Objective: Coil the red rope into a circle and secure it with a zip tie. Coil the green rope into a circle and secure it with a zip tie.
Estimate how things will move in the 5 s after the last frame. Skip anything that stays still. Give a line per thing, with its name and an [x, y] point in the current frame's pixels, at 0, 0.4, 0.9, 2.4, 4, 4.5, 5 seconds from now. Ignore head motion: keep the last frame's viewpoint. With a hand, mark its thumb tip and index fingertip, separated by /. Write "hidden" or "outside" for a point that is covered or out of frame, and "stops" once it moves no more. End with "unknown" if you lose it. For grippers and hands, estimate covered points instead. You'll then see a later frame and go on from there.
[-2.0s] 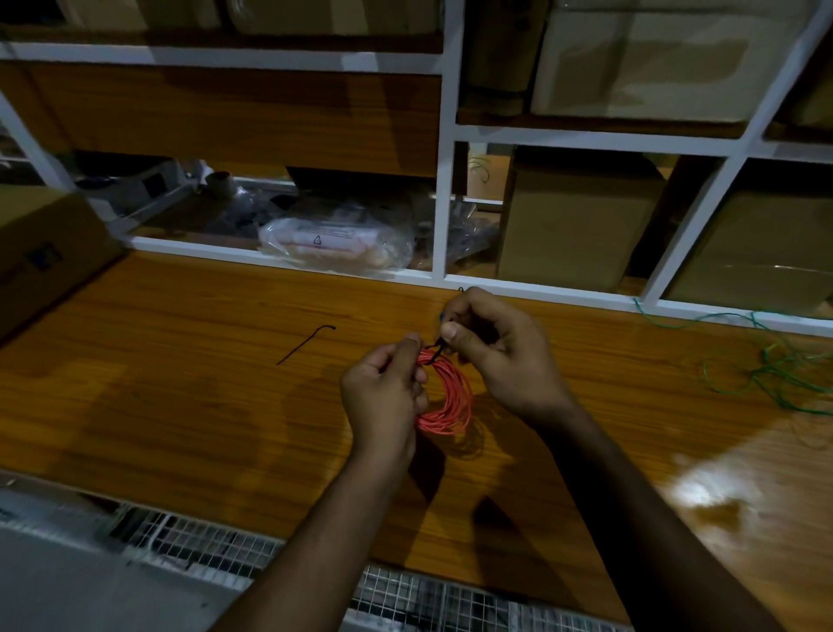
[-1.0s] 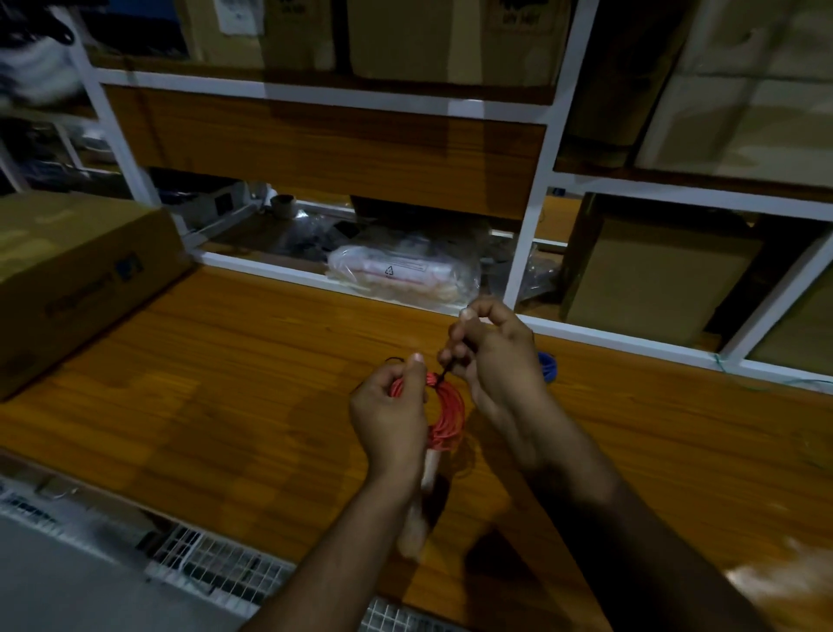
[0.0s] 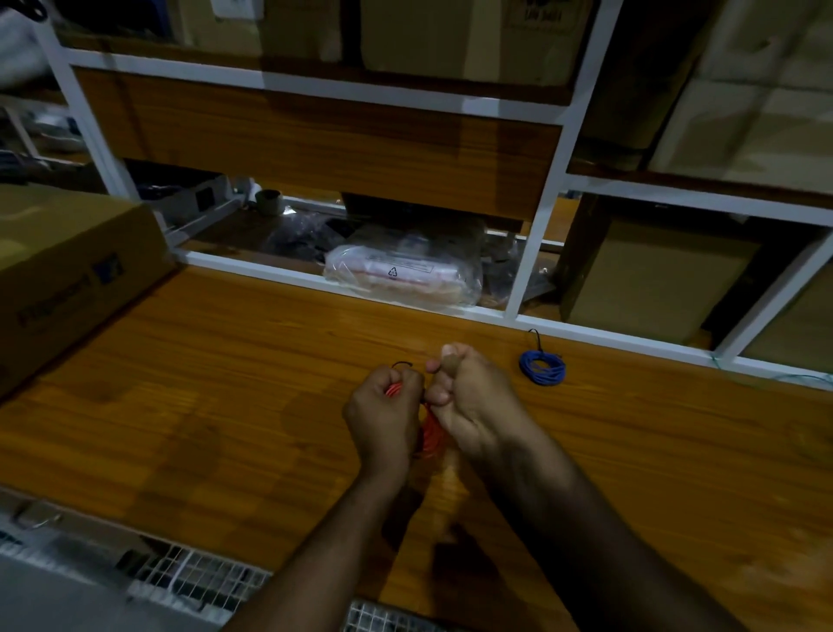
red rope coil: [426, 427] [433, 427] [464, 414] [606, 382] [619, 384] stops
black zip tie: [424, 399] [445, 376] [468, 350] [595, 353] stops
green rope: [802, 379] [802, 379] [802, 379] [802, 379] [802, 379] outside outside
left hand: [405, 370]/[410, 393] [416, 367]/[415, 394] [440, 354]/[442, 388] [612, 378]/[586, 353] outside/[832, 453] [729, 496]/[747, 477] [749, 495]/[746, 486]
right hand: [440, 356]/[437, 355] [443, 355]/[438, 357] [490, 315]/[477, 319] [631, 371]/[622, 371] outside outside [818, 531]/[804, 511]

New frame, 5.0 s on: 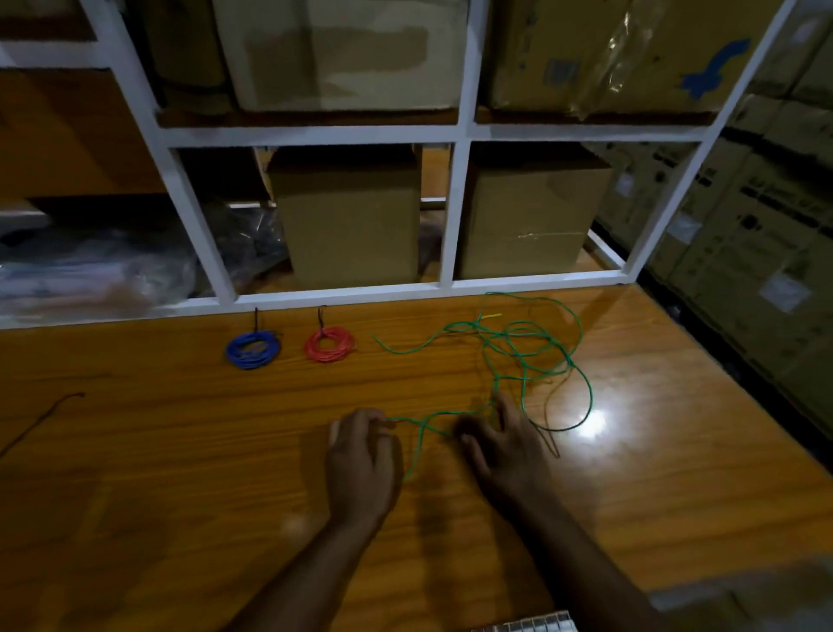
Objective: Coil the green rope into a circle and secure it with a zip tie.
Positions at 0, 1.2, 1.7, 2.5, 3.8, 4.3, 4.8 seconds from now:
green rope: [510, 362] [538, 365] [520, 365] [489, 363] [456, 411] [390, 390] [443, 429]
left hand: [384, 431]/[387, 420] [401, 348]/[405, 333] [394, 403]/[397, 408] [327, 374]/[313, 395] [382, 384]/[376, 442] [283, 286]/[315, 286] [406, 382]/[400, 434]
right hand: [464, 435]/[461, 419] [462, 352]/[460, 323] [436, 357]/[430, 369] [431, 413]/[429, 428] [440, 303]/[438, 314] [381, 438]/[382, 466] [446, 291]/[446, 316]

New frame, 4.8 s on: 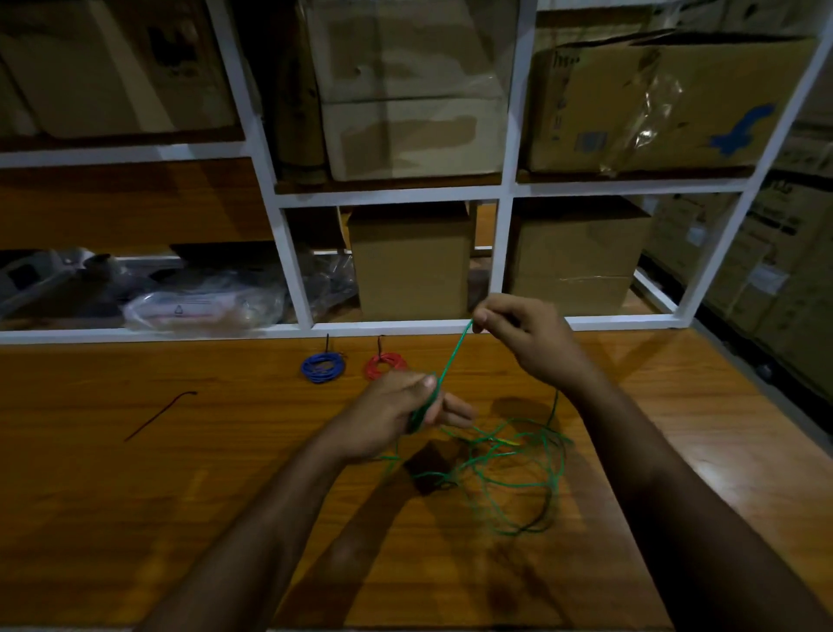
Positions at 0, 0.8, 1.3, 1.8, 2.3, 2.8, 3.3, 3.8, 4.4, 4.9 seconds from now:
green rope: [479, 446] [436, 479] [392, 335] [363, 321] [411, 387] [397, 347] [448, 397] [405, 372] [396, 366] [390, 361]
left hand: [439, 378]/[432, 418] [412, 349]/[407, 373] [376, 275]/[381, 306] [386, 321]/[385, 348] [427, 332]/[438, 385] [391, 296]/[401, 329] [434, 358]/[426, 400] [388, 302]/[396, 331] [415, 366]/[405, 399] [384, 306]/[390, 330]
right hand: [475, 310]/[476, 332] [461, 355]/[460, 374] [435, 351]/[430, 372] [431, 399]/[436, 421] [461, 325]/[459, 339] [421, 371]/[428, 394] [465, 342]/[451, 343] [417, 347]/[411, 340] [441, 389]/[436, 383] [419, 383]/[419, 374]

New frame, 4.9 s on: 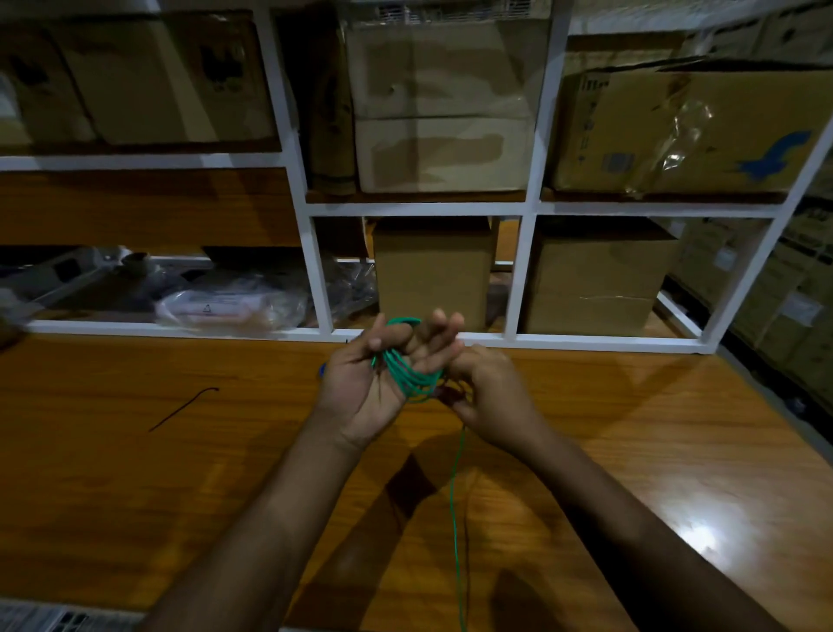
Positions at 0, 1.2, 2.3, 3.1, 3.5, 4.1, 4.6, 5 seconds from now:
green rope: [409, 367] [426, 357] [417, 373] [376, 371] [369, 353] [395, 337] [390, 332] [410, 340]
left hand: [407, 314]/[412, 337] [415, 336]/[429, 350] [406, 338]/[418, 371] [373, 339]/[379, 349] [381, 349]/[380, 376] [393, 317]/[403, 345] [391, 325]/[398, 352] [418, 349]/[416, 377]
right hand: [435, 391]/[436, 383] [457, 349]/[440, 381] [460, 372]/[453, 398] [438, 406]/[445, 431] [476, 345]/[468, 345] [422, 404]/[421, 410] [406, 401]/[409, 406] [493, 328]/[476, 334]

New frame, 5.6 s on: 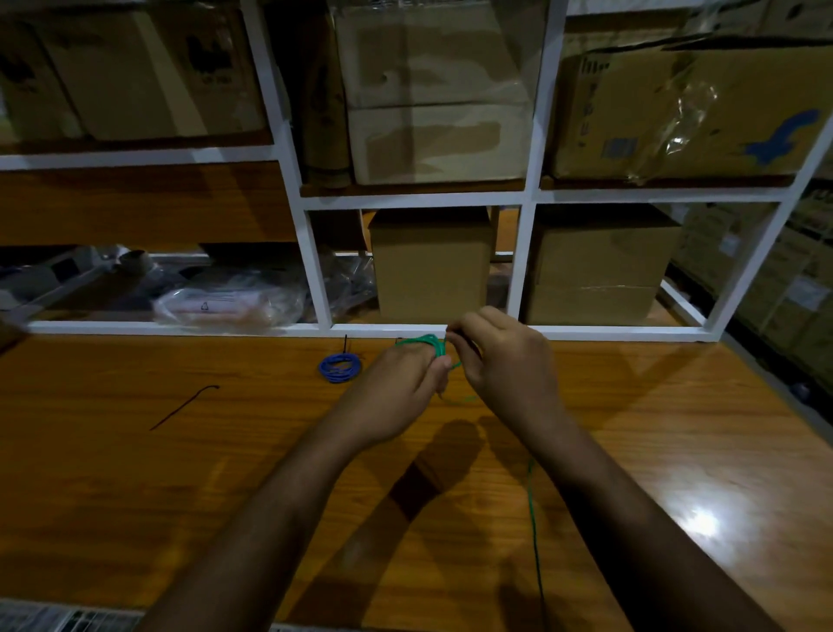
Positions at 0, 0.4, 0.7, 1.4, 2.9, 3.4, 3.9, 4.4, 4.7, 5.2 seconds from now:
green rope: [427, 347] [414, 354] [408, 334] [417, 371] [384, 348] [385, 350] [387, 354] [389, 348] [394, 347] [405, 349]
left hand: [451, 353]/[440, 383] [397, 303]/[401, 333] [389, 322]/[400, 354] [433, 379]/[426, 409] [378, 311]/[394, 339] [369, 314]/[381, 329] [371, 317]/[399, 329] [376, 310]/[388, 326] [379, 310]/[393, 326] [397, 321]/[404, 352]
right hand: [451, 334]/[454, 332] [431, 383]/[427, 404] [461, 342]/[456, 363] [507, 310]/[507, 309] [451, 375]/[452, 384] [421, 364]/[413, 385] [416, 363]/[411, 375] [415, 360]/[414, 365] [422, 359]/[423, 353] [420, 343]/[417, 353]

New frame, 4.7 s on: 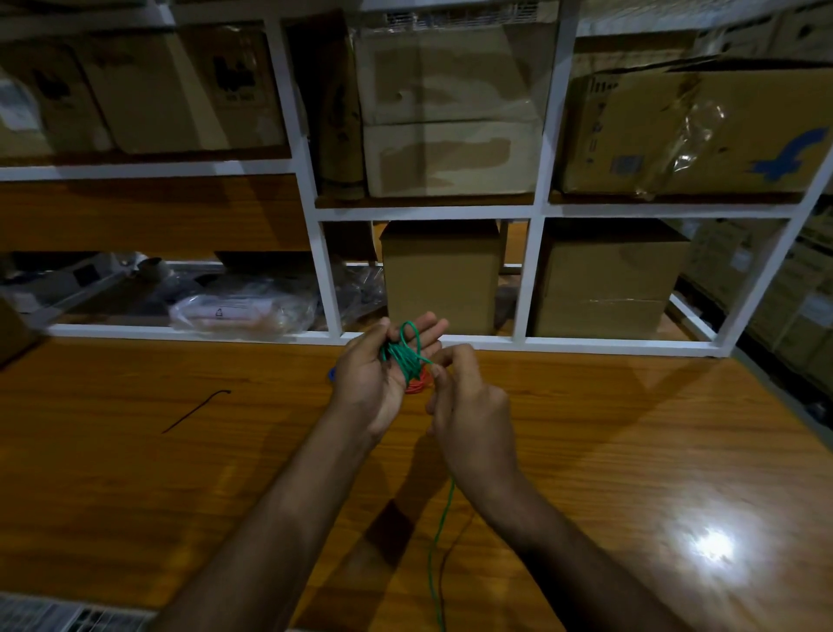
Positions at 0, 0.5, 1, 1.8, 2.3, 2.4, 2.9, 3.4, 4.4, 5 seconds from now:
green rope: [405, 354] [415, 357] [430, 363] [407, 359] [422, 375] [405, 359] [365, 322] [423, 380] [404, 352] [389, 338]
left hand: [390, 318]/[404, 334] [408, 329]/[415, 359] [437, 345]/[434, 383] [417, 352]/[415, 388] [410, 328]/[411, 364] [388, 308]/[409, 323] [366, 293]/[384, 311] [426, 360]/[428, 401] [414, 356]/[419, 384] [380, 288]/[394, 310]
right hand: [432, 366]/[433, 360] [430, 351]/[427, 361] [467, 316]/[466, 324] [465, 321]/[487, 359] [455, 331]/[478, 362] [451, 336]/[463, 370] [431, 419]/[422, 447] [487, 324]/[481, 326] [481, 329]/[475, 328] [427, 385]/[423, 411]

